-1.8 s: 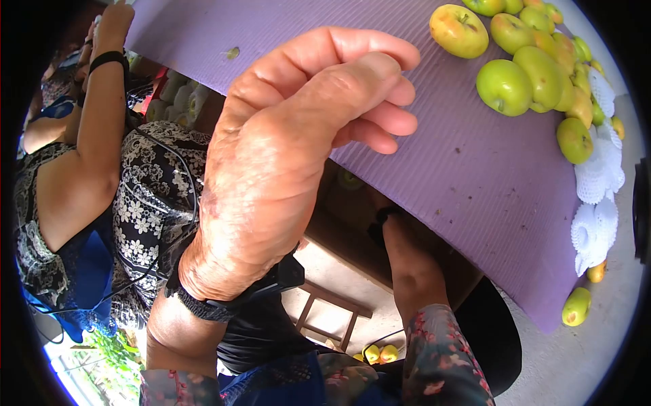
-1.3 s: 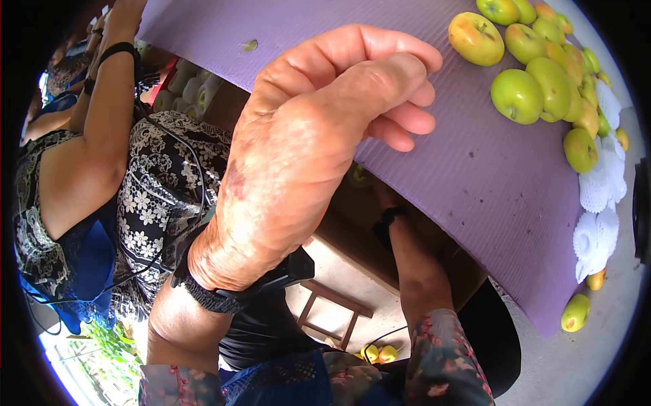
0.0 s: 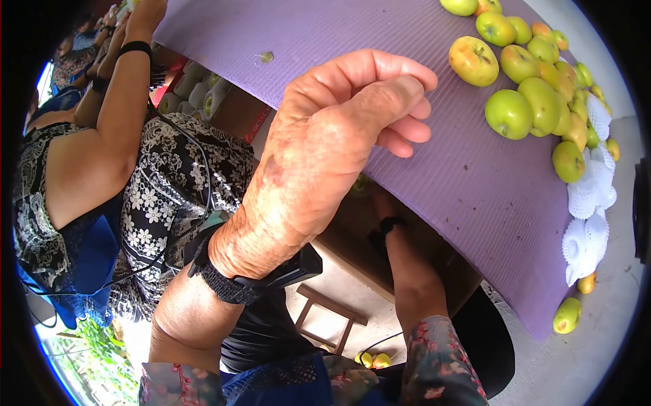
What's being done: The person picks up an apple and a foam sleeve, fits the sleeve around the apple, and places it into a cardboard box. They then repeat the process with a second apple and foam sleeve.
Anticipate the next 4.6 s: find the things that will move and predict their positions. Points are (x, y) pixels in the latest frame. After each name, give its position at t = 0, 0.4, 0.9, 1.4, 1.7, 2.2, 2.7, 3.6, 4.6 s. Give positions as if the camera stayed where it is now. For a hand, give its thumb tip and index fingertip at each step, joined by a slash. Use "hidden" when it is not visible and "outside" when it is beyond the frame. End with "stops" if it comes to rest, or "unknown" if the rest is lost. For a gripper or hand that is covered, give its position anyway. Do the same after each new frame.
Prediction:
right hand: (371, 185)/(376, 177) (372, 185)/(377, 177) (376, 189)/(383, 179) (372, 213)/(377, 197) (353, 245)/(357, 227) (344, 290)/(342, 257) (377, 290)/(387, 260) (447, 11)/outside outside

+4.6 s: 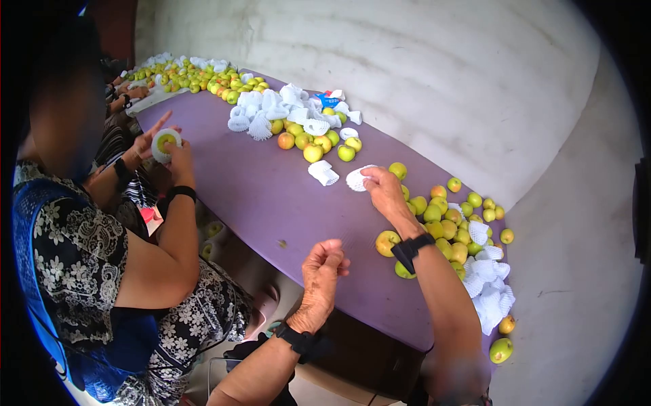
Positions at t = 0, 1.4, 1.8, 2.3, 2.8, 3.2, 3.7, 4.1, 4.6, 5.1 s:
green apple: (404, 269) (404, 269) (404, 269) (404, 269) (404, 269) (408, 268) (407, 272) (413, 281) (422, 283) (424, 282)
white foam net sleeve: (360, 179) (361, 272) (365, 276) (351, 289) (351, 280) (355, 270) (358, 268) (371, 273) (386, 286) (396, 291)
left hand: (338, 251)/(339, 241) (352, 265)/(352, 258) (352, 275)/(348, 261) (351, 280)/(349, 272) (343, 269)/(339, 261) (344, 265)/(338, 259) (344, 265)/(344, 255) (360, 271)/(357, 263) (376, 282)/(374, 274) (389, 289)/(388, 280)
right hand: (366, 183)/(362, 175) (368, 276)/(375, 256) (377, 269)/(377, 260) (363, 283)/(367, 274) (393, 273)/(400, 259) (413, 279)/(418, 257) (406, 282)/(412, 262) (420, 282)/(416, 269) (435, 287)/(425, 270) (430, 295)/(435, 266)

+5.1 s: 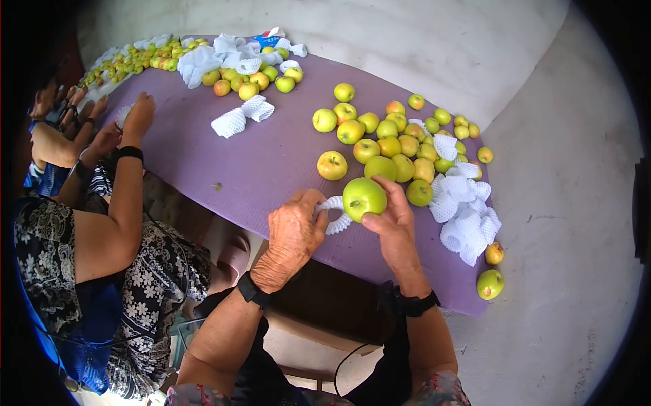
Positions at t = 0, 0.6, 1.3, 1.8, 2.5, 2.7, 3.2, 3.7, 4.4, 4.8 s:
green apple: (364, 200) (373, 198) (369, 200) (347, 218) (343, 221) (345, 220) (344, 225) (341, 221) (351, 231) (342, 220)
white foam net sleeve: (334, 215) (325, 209) (313, 207) (326, 230) (327, 211) (330, 211) (332, 217) (333, 215) (350, 220) (337, 215)
left hand: (322, 213)/(320, 202) (310, 206)/(306, 195) (296, 204)/(291, 196) (321, 217)/(317, 209) (317, 206)/(317, 205) (319, 206)/(317, 205) (347, 234)/(332, 200) (342, 231)/(334, 193) (348, 240)/(341, 204) (340, 227)/(329, 199)
right hand: (366, 215)/(372, 179) (388, 202)/(382, 175) (381, 207)/(375, 183) (344, 233)/(349, 199) (344, 232)/(345, 203) (343, 232)/(349, 202) (345, 236)/(351, 197) (358, 223)/(349, 213) (375, 218)/(372, 206) (355, 228)/(358, 203)

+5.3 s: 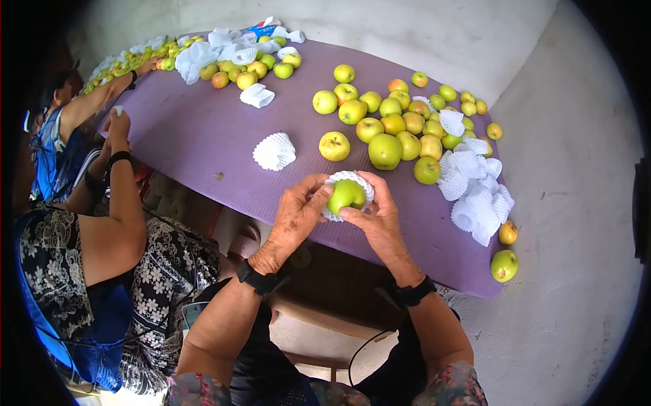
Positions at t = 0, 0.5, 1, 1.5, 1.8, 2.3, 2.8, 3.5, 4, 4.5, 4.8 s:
green apple: (346, 198) (343, 201) (339, 210) (335, 198) (335, 203) (329, 198) (332, 207) (336, 206) (333, 208) (349, 196) (345, 199)
white foam net sleeve: (347, 195) (345, 198) (338, 203) (334, 195) (334, 200) (331, 196) (334, 206) (335, 207) (335, 207) (348, 195) (345, 198)
left hand: (330, 188)/(330, 182) (316, 188)/(317, 186) (346, 212)/(329, 183) (342, 197)/(325, 171) (341, 202)/(327, 179) (334, 196)/(317, 172) (339, 205)/(328, 179) (327, 191)/(327, 184) (323, 192)/(316, 186) (303, 169)/(333, 183) (313, 172)/(344, 181)
right hand: (340, 213)/(357, 174) (340, 211)/(351, 178) (339, 224)/(349, 175) (356, 203)/(354, 184) (359, 199)/(352, 187) (353, 203)/(353, 189) (334, 243)/(354, 169) (324, 239)/(345, 176) (319, 238)/(344, 177) (327, 226)/(367, 167) (328, 241)/(371, 163)

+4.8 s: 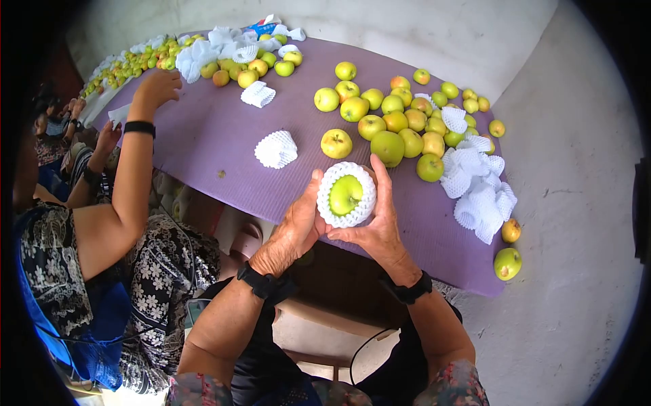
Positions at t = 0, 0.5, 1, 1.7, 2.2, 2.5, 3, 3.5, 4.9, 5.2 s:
green apple: (346, 195) (339, 192) (332, 182) (329, 190) (327, 186) (326, 185) (332, 189) (343, 202) (342, 218) (347, 219)
white foam net sleeve: (346, 194) (341, 192) (334, 182) (330, 189) (331, 186) (326, 185) (331, 189) (340, 201) (340, 217) (344, 218)
left hand: (313, 167)/(345, 177) (308, 168)/(339, 176) (295, 159)/(338, 173) (333, 186)/(337, 180) (325, 175)/(334, 183) (318, 168)/(329, 180) (326, 174)/(334, 182) (338, 188)/(342, 191) (313, 177)/(353, 192) (311, 177)/(353, 192)
right hand: (328, 237)/(372, 158) (332, 228)/(370, 164) (352, 202)/(359, 191) (352, 197)/(353, 197) (360, 195)/(365, 200) (355, 196)/(361, 200) (359, 198)/(361, 189) (321, 235)/(363, 166) (319, 246)/(353, 185) (323, 247)/(360, 184)

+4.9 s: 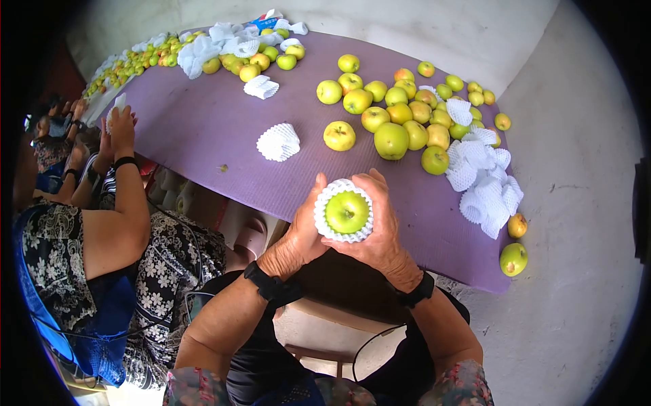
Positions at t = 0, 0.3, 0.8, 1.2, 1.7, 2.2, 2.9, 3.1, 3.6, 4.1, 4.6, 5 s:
green apple: (346, 212) (350, 213) (346, 210) (346, 201) (352, 206) (335, 237) (299, 274) (297, 276) hidden hidden hidden hidden
white foam net sleeve: (344, 211) (347, 212) (343, 209) (342, 200) (344, 204) (321, 235) (298, 275) (295, 277) hidden hidden hidden hidden
left hand: (315, 171)/(356, 186) (314, 170)/(357, 185) (323, 178)/(345, 183) (317, 171)/(336, 181) (337, 194)/(337, 184) (282, 153)/(303, 178) (255, 161)/(272, 179) (261, 164)/(276, 184) (287, 178)/(292, 198) (310, 199)/(302, 205) (319, 212)/(307, 208) (312, 205)/(302, 201)
right hand: (322, 240)/(355, 178) (326, 241)/(363, 178) (320, 247)/(361, 175) (323, 240)/(359, 163) (331, 229)/(347, 177) (314, 262)/(321, 209) (310, 278)/(291, 267) (301, 276)/(288, 271) (294, 272)/(290, 268) (292, 263)/(291, 258) stops

